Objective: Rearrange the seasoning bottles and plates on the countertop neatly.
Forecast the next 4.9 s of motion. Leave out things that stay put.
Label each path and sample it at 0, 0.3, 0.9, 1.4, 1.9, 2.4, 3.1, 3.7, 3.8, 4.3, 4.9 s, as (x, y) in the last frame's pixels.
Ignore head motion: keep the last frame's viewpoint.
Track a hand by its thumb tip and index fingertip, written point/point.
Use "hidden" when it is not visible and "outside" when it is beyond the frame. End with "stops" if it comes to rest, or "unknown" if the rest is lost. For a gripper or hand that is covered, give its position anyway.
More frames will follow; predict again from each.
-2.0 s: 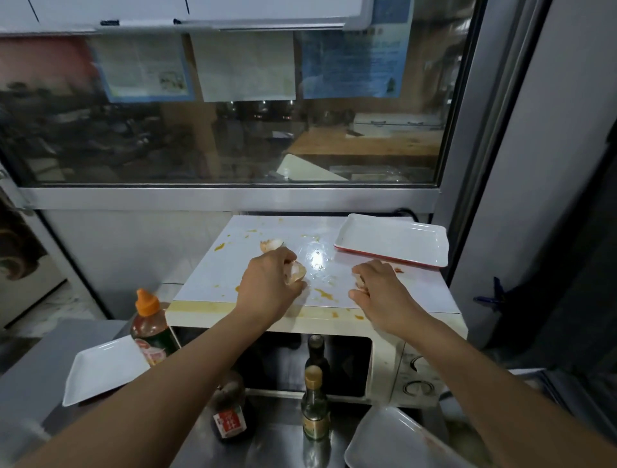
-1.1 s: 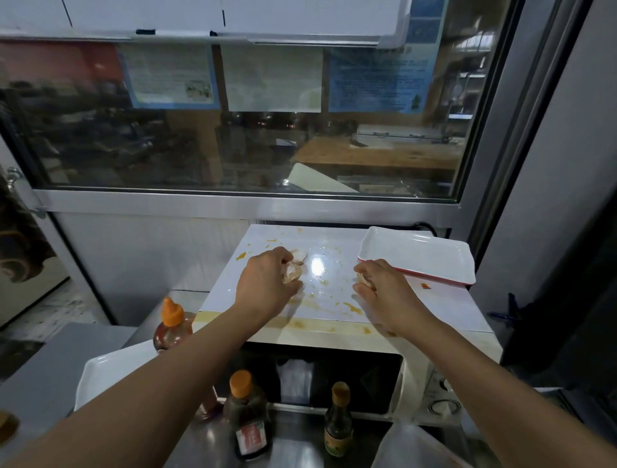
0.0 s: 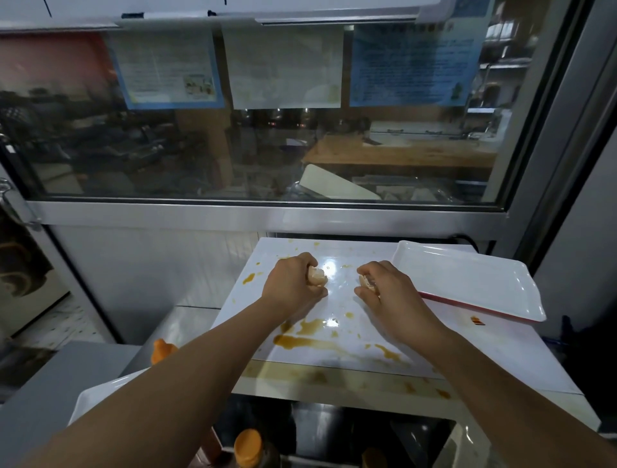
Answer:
crumpled stained tissue wad: (316, 276) (315, 277) (315, 294) (294, 440) hidden hidden hidden hidden hidden hidden hidden
small crumpled tissue: (366, 283) (370, 285) (392, 313) outside hidden hidden hidden hidden hidden hidden hidden
left hand: (327, 288)/(314, 264) (325, 287)/(313, 266) (330, 309)/(314, 275) outside/(299, 399) unknown
right hand: (357, 282)/(357, 269) (360, 284)/(359, 270) (379, 317)/(376, 297) outside unknown

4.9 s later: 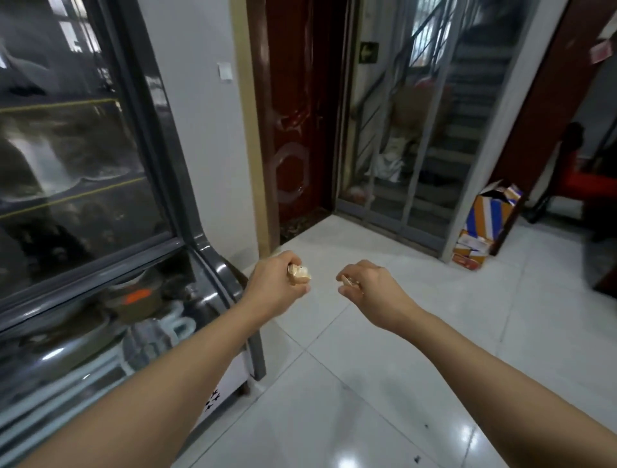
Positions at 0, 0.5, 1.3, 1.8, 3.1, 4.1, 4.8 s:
crumpled stained tissue wad: (299, 273) (333, 205) (341, 168) (321, 151) (286, 150) (276, 198) (276, 257)
small crumpled tissue: (348, 282) (369, 201) (370, 159) (343, 146) (285, 155) (269, 204) (274, 261)
left hand: (310, 283)/(303, 262) (344, 202)/(338, 191) (354, 164)/(346, 157) (330, 147)/(324, 143) (285, 158)/(278, 157) (275, 205)/(270, 208) (276, 262)/(270, 266)
right hand: (339, 278)/(337, 272) (362, 201)/(360, 199) (367, 159)/(365, 160) (340, 146)/(338, 146) (286, 154)/(283, 156) (271, 204)/(268, 207) (276, 262)/(273, 264)

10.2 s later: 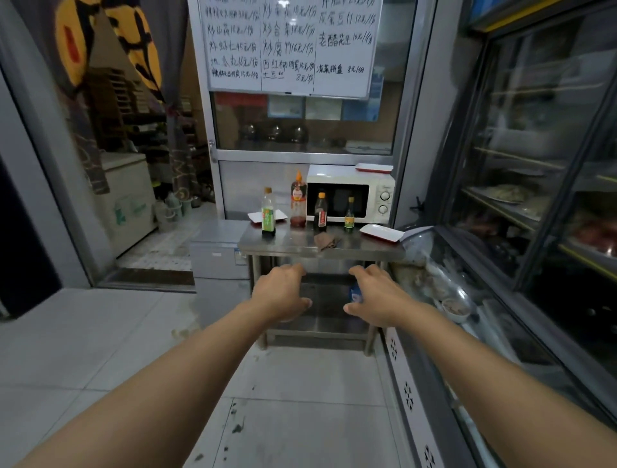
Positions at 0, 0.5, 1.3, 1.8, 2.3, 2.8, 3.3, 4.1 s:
clear bottle with green label: (268, 215) (268, 215) (268, 215) (268, 215) (268, 215) (270, 214) (286, 208) (279, 203)
left hand: (309, 294)/(303, 267) (304, 239)/(302, 223) (306, 209)/(302, 198) (281, 202)/(275, 192) (275, 207)/(260, 197) (277, 208)/(263, 203) (292, 203)/(280, 197) (285, 196)/(272, 191)
right hand: (342, 299)/(349, 265) (331, 241)/(339, 220) (329, 208)/(331, 195) (304, 202)/(309, 192) (296, 208)/(300, 199) (300, 212)/(305, 205) (316, 209)/(326, 200) (307, 206)/(318, 200)

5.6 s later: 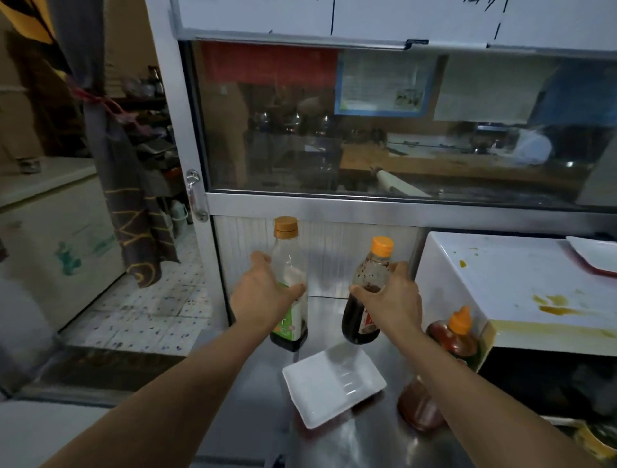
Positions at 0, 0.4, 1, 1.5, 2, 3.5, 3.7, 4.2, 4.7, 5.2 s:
clear bottle with green label: (288, 285) (308, 257) (336, 255) (343, 259) (347, 262) (374, 271) stops
dark sauce bottle with orange cap: (367, 291) (371, 276) (388, 278) (392, 280) (397, 286) (399, 279) stops
left hand: (305, 279)/(269, 257) (326, 263)/(302, 243) (352, 267)/(335, 251) (357, 269)/(339, 254) (360, 272)/(342, 256) (371, 300)/(358, 287) (372, 299)/(359, 286) (361, 298)/(353, 281) (353, 292)/(355, 269) (386, 318)/(393, 287)
right hand: (353, 284)/(386, 270) (360, 271)/(389, 264) (381, 275)/(405, 271) (384, 282)/(408, 276) (380, 301)/(409, 300) (385, 322)/(411, 315) (385, 322)/(412, 313) (374, 316)/(401, 305) (369, 287)/(396, 275) (411, 283)/(454, 267)

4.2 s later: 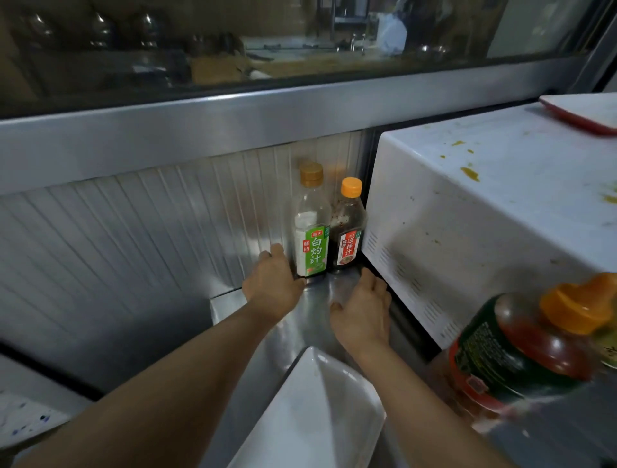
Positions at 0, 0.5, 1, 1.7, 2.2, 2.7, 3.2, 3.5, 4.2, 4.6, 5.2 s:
red chili sauce squeeze bottle: (516, 355) (516, 355) (516, 355) (502, 368) (522, 400) outside outside outside outside (272, 460) (158, 300)
small glass bottle with yellow label: outside outside outside outside outside outside outside outside outside (550, 424) (317, 285)
left hand: (304, 277)/(281, 253) (304, 295)/(289, 245) (425, 360)/(402, 271) (599, 406)/(492, 318) outside/(521, 345) outside outside outside outside/(489, 384) unknown
right hand: (335, 299)/(366, 265) (339, 281)/(381, 235) (537, 285)/outside outside outside outside outside outside outside (573, 366)/(602, 368) (305, 246)/(325, 249)

